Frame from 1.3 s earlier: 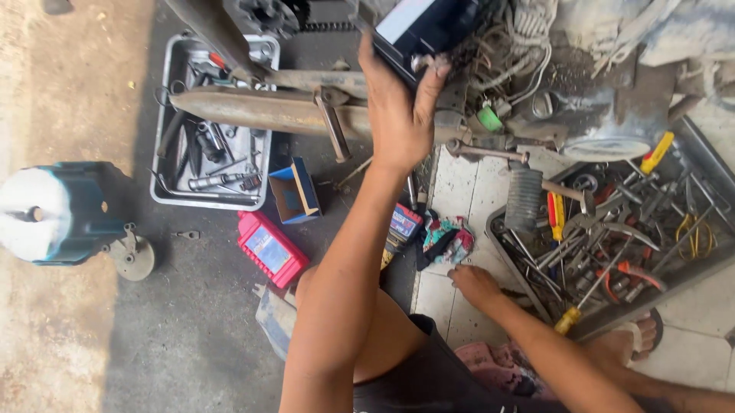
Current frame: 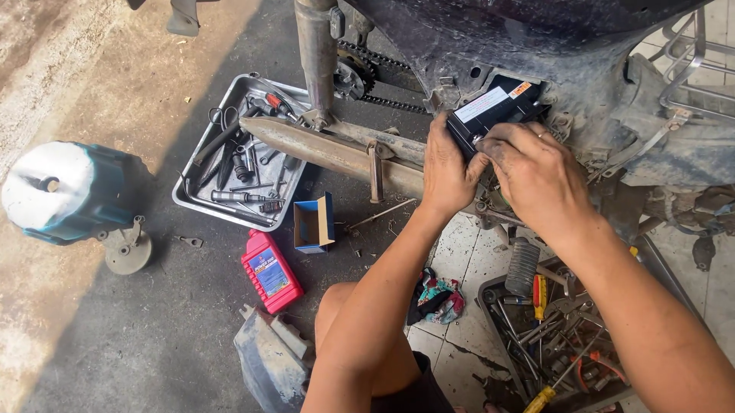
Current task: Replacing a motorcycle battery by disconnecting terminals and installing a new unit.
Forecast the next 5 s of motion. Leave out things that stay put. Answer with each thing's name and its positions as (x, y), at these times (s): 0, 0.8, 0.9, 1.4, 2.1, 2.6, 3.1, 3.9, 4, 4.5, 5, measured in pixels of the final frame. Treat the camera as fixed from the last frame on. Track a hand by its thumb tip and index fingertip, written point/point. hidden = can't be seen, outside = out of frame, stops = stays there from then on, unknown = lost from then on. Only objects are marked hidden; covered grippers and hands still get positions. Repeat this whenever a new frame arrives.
long screwdriver with yellow and red handle: (540, 309) (540, 309) (540, 309) (540, 309) (534, 286) (567, 303) (621, 330) (590, 288) (584, 289) (564, 293) (578, 285)
left hand: (492, 152)/(451, 109) (495, 148)/(448, 110) (494, 148)/(449, 110) (498, 149)/(449, 111) (497, 141)/(455, 108) (501, 146)/(453, 110) (497, 147)/(448, 109) (496, 147)/(449, 108) (494, 148)/(448, 108) (494, 149)/(446, 102) (494, 147)/(438, 98)
right hand: (497, 148)/(489, 146) (496, 148)/(498, 121) (498, 149)/(501, 118) (605, 143)/(630, 127) (523, 298)/(540, 290) (513, 349)/(494, 314) (639, 392)/(640, 340) (606, 338)/(602, 292) (605, 335)/(599, 288) (588, 324)/(563, 298) (610, 313)/(583, 312)

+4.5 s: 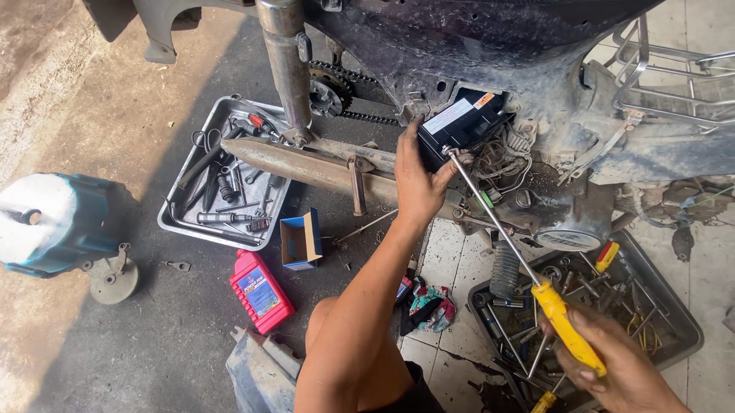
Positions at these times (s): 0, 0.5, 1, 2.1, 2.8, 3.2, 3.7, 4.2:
long screwdriver with yellow and red handle: (546, 295) (558, 286) (574, 283) (590, 279) (582, 277) (576, 282) (575, 283) (584, 277)
left hand: (467, 159)/(419, 115) (467, 157)/(411, 113) (465, 160)/(416, 124) (465, 155)/(433, 131) (464, 155)/(435, 132) (463, 156)/(433, 129) (465, 153)/(433, 126) (466, 153)/(429, 118)
right hand: (572, 324)/(548, 299) (592, 311)/(567, 311) (602, 341)/(610, 304) (635, 356)/(672, 320) (700, 317)/(614, 309) (660, 326)/(626, 301) (651, 335)/(607, 321) (704, 303)/(624, 346)

